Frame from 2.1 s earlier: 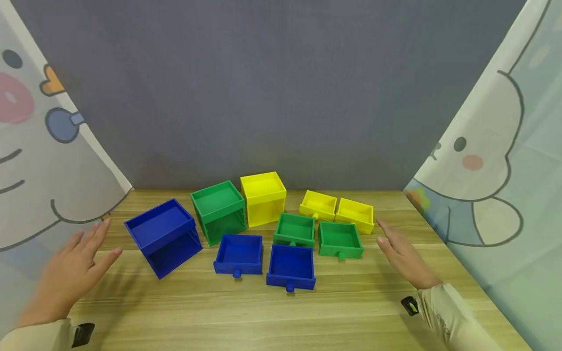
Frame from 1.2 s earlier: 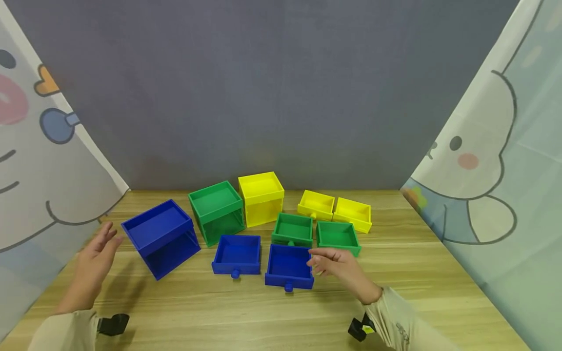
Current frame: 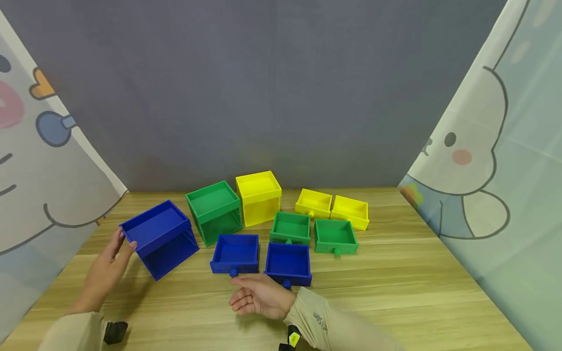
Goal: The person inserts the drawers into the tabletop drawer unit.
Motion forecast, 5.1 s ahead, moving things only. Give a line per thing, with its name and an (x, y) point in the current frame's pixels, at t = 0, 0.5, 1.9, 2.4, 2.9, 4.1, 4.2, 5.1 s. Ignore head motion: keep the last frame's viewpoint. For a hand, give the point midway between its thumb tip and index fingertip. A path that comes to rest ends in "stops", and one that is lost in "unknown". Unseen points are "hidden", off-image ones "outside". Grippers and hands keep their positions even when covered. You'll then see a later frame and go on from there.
blue plastic drawer: (235, 253) (235, 253) (236, 254) (230, 258) (223, 261) (194, 271) (193, 271) (183, 267)
right hand: (225, 290) (223, 287) (227, 279) (223, 282) (221, 290) (201, 297) (200, 296) (190, 291)

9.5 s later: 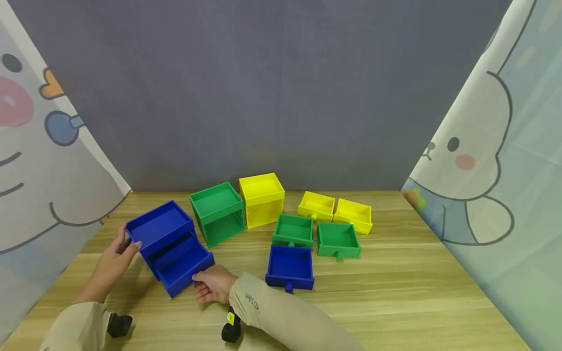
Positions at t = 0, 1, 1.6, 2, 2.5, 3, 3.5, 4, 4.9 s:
right hand: (184, 288) (185, 281) (181, 276) (184, 278) (181, 279) (178, 279) (178, 275) (178, 273) (237, 302)

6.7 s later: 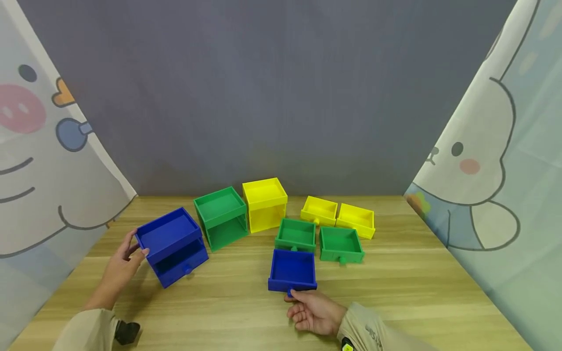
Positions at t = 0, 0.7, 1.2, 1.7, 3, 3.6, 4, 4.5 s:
blue plastic drawer: (292, 270) (294, 272) (289, 274) (279, 272) (250, 280) (234, 279) (223, 276) (214, 274)
right hand: (285, 303) (288, 304) (282, 303) (277, 306) (250, 317) (233, 315) (220, 313) (213, 310)

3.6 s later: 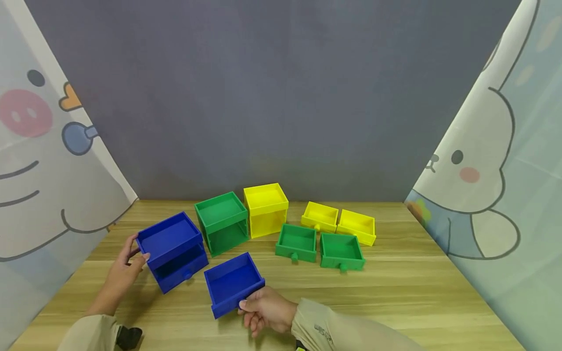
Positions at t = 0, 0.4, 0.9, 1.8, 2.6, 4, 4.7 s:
blue plastic drawer: (234, 284) (224, 280) (214, 278) (195, 277) (193, 273) (182, 268) (181, 267)
right hand: (232, 320) (220, 318) (212, 314) (192, 312) (190, 305) (179, 299) (177, 299)

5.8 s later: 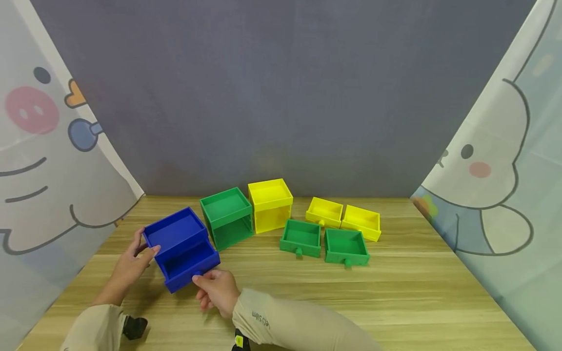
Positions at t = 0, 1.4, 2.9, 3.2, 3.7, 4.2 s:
blue plastic drawer: (188, 261) (184, 255) (180, 249) stops
left hand: (141, 239) (141, 240) (142, 240) (142, 239) (142, 239) (151, 216)
right hand: (186, 289) (185, 276) (182, 270) (181, 268) (207, 260) (265, 253)

